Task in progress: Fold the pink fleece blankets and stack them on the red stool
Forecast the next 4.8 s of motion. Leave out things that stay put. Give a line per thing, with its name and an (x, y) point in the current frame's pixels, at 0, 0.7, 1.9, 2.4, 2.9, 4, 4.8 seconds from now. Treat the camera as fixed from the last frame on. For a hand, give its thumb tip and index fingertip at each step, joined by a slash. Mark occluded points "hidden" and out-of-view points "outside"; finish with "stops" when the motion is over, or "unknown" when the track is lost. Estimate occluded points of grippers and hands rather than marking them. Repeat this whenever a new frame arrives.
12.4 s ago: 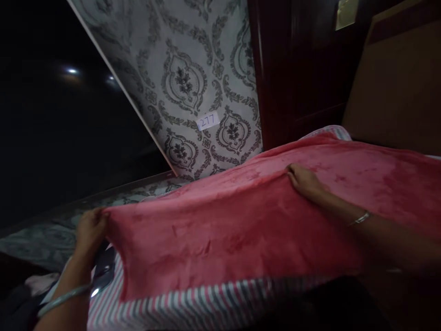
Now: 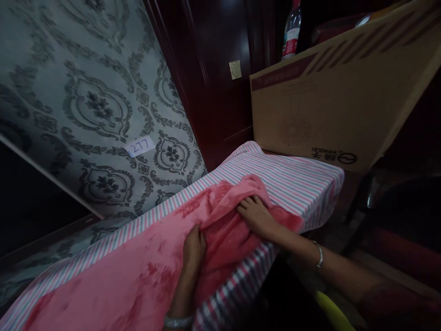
pink fleece blanket: (172, 257) (174, 251) (207, 222) (212, 222) (210, 226) (232, 215) (245, 203)
left hand: (199, 231)/(203, 228) (202, 249)/(200, 250) (204, 156)/(200, 143) (197, 194)/(197, 194) (224, 203)/(226, 202) (225, 170)/(224, 172) (235, 161)/(234, 165)
right hand: (242, 215)/(235, 211) (266, 198)/(259, 196) (298, 126)/(301, 127) (312, 158)/(312, 161) (315, 162)/(318, 163) unknown

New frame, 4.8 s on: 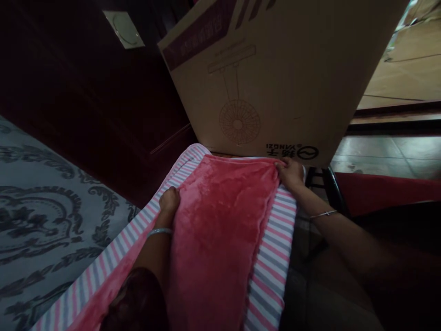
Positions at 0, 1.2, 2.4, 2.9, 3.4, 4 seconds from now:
pink fleece blanket: (203, 262) (216, 242) outside outside outside (170, 322)
left hand: (177, 189)/(178, 192) (206, 171)/(200, 163) outside (123, 280)/(125, 281) (114, 265)/(117, 267) (148, 240)/(147, 246)

